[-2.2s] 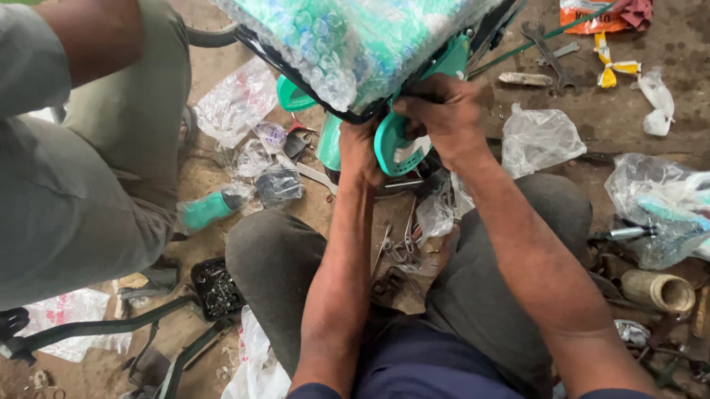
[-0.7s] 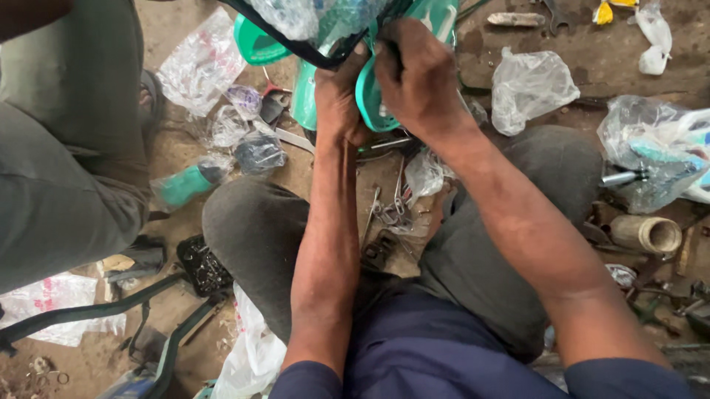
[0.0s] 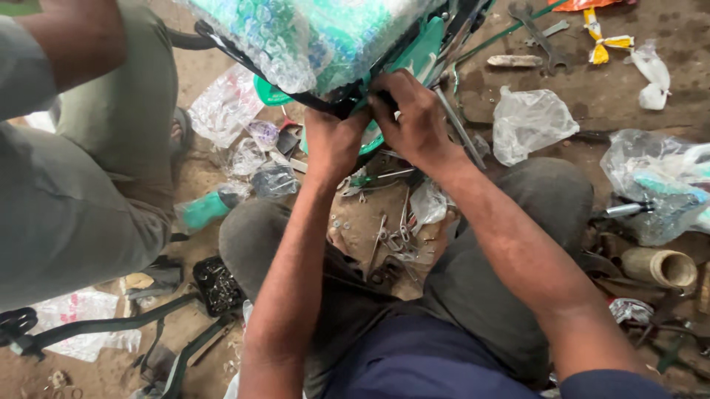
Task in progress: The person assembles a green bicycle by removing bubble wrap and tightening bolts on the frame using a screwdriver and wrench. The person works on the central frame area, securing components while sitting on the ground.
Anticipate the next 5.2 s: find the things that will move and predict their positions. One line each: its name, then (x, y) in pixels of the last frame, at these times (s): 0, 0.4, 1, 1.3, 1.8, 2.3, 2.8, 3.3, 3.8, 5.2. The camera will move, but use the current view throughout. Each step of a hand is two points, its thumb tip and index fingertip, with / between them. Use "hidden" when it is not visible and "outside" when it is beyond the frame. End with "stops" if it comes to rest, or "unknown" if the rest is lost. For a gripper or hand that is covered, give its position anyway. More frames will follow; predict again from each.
green children's bicycle: (361, 50) (355, 37) (348, 50) stops
green and white plastic footrest: (399, 78) (404, 68) (402, 82) (400, 82) (401, 89) (399, 93) (398, 93) (400, 91) (401, 86) (395, 85)
green-handled screwdriver: hidden hidden hidden hidden (466, 166) (444, 159) (446, 160) (453, 148) (453, 152) (440, 149)
right hand: (376, 97)/(379, 86) (386, 108)/(388, 113) (363, 195)/(363, 188) (368, 236)/(362, 230) (472, 192)/(482, 161) (456, 178)/(452, 169) (455, 179)/(458, 165) (458, 160)/(468, 151) (464, 171)/(465, 158) (449, 169)/(460, 151)

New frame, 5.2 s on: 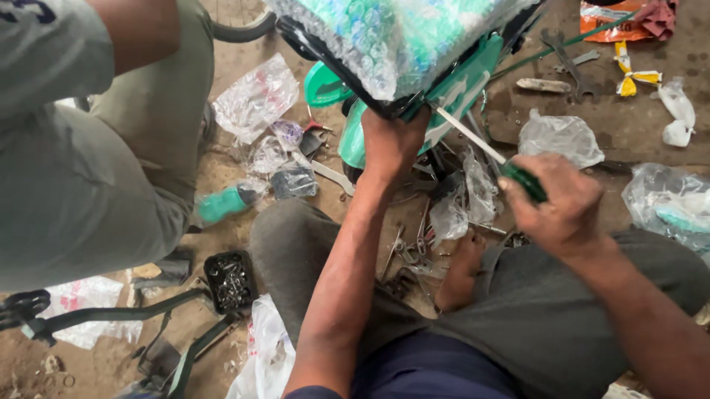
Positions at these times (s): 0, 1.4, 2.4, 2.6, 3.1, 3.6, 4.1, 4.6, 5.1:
green-handled screwdriver: (499, 161) (508, 175) (502, 172) (510, 165) (508, 163) (507, 167) (509, 169) (510, 162) (502, 162)
left hand: (423, 105)/(414, 90) (431, 113)/(411, 83) (432, 104)/(415, 83) (431, 105)/(413, 80) (429, 104)/(409, 84) (429, 105)/(413, 89) (430, 107)/(412, 87) (429, 105)/(409, 82) (423, 105)/(401, 81)
right hand: (506, 183)/(521, 165) (511, 192)/(529, 174) (506, 191)/(509, 169) (513, 175)/(528, 153) (517, 172)/(522, 155) (520, 181)/(515, 166) (511, 185)/(519, 160) (517, 174)/(528, 159) (507, 178)/(515, 160)

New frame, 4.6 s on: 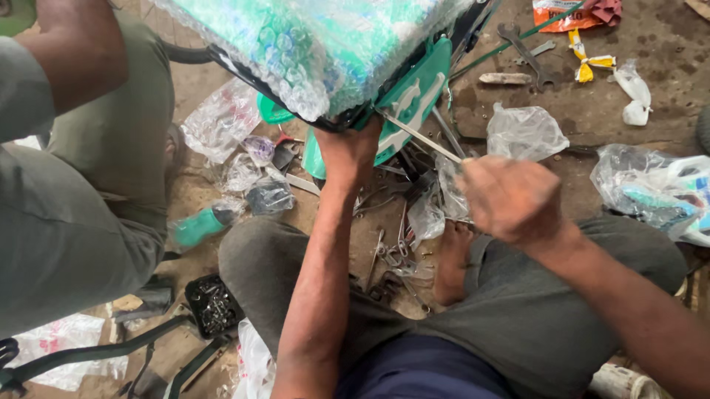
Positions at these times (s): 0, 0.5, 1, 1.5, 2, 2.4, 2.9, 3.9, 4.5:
green-handled screwdriver: (458, 161) (452, 161) (457, 160) (451, 162) stops
right hand: (466, 172)/(474, 157) (458, 177)/(463, 158) (467, 176)/(472, 165) (466, 162)/(471, 154) (459, 177)/(461, 160) (458, 178)/(463, 157) (458, 184)/(462, 161) (459, 174)/(459, 159) (458, 174)/(463, 155)

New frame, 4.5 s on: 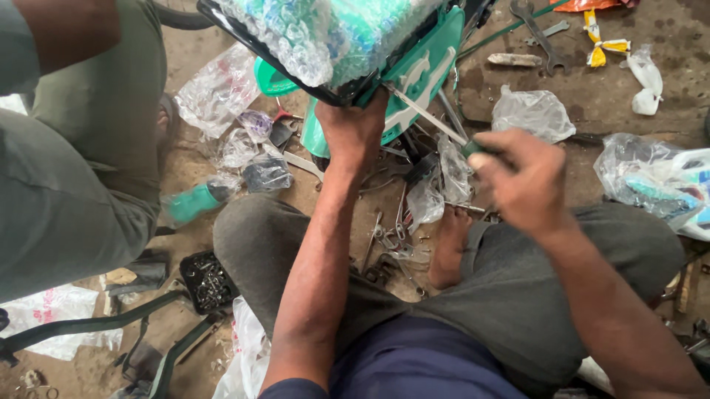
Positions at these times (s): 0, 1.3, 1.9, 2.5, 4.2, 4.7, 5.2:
green children's bicycle: (366, 42) (366, 42) (395, 19) outside hidden (409, 60) (419, 68)
green and white plastic footrest: (419, 73) (423, 77) (416, 67) (411, 60) hidden (299, 124) (306, 120)
green-handled screwdriver: (464, 143) (469, 148) (615, 38) outside hidden (433, 4) (519, 14)
left hand: (380, 88)/(366, 73) (387, 94)/(368, 76) (387, 96)/(368, 78) (360, 67)/(352, 61) (191, 99)/(164, 93) (241, 130)/(215, 100) (276, 134)/(264, 119)
right hand: (475, 156)/(482, 136) (479, 160)/(484, 144) (558, 60)/(567, 41) outside unknown

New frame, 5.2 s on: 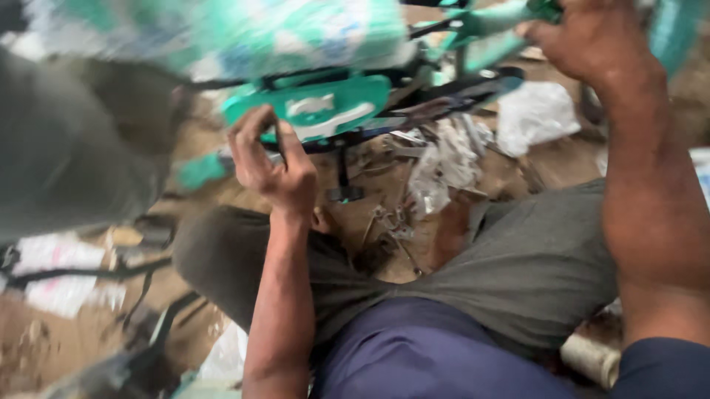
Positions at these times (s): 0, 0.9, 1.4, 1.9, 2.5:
green and white plastic footrest: (313, 107) (281, 127) stops
green-handled screwdriver: (544, 9) (570, 186) (471, 201) (412, 211) hidden
bicycle saddle in plastic wrap: (655, 166) (655, 166) (655, 166) (701, 208) (687, 236)
left hand: (279, 124)/(267, 108) (489, 191)/(498, 180) (409, 210)/(409, 206) (414, 211)/(411, 193) (512, 216)/(518, 161)
right hand: (525, 37)/(545, 6) (593, 178)/(600, 158) unknown

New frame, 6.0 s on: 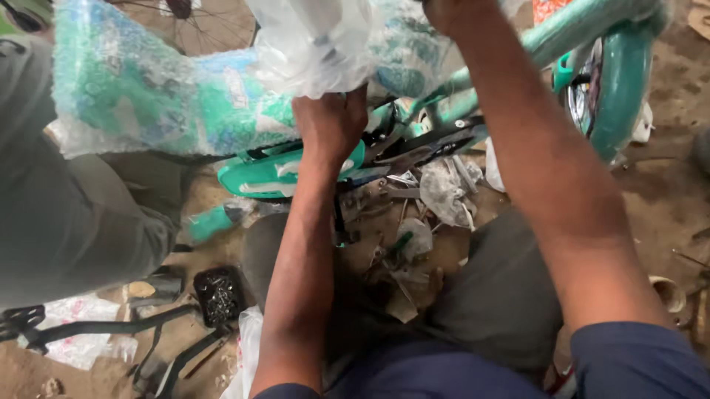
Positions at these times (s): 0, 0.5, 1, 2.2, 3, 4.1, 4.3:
bicycle saddle in plastic wrap: (361, 44) (376, 54) (381, 49) (390, 52) (382, 48) (311, 98) (319, 91)
left hand: (360, 81)/(354, 68) (362, 88)/(359, 71) (344, 110)/(346, 85) (353, 65)/(355, 55) (332, 56)/(329, 44) (292, 95)/(285, 91) (319, 138)/(314, 136)

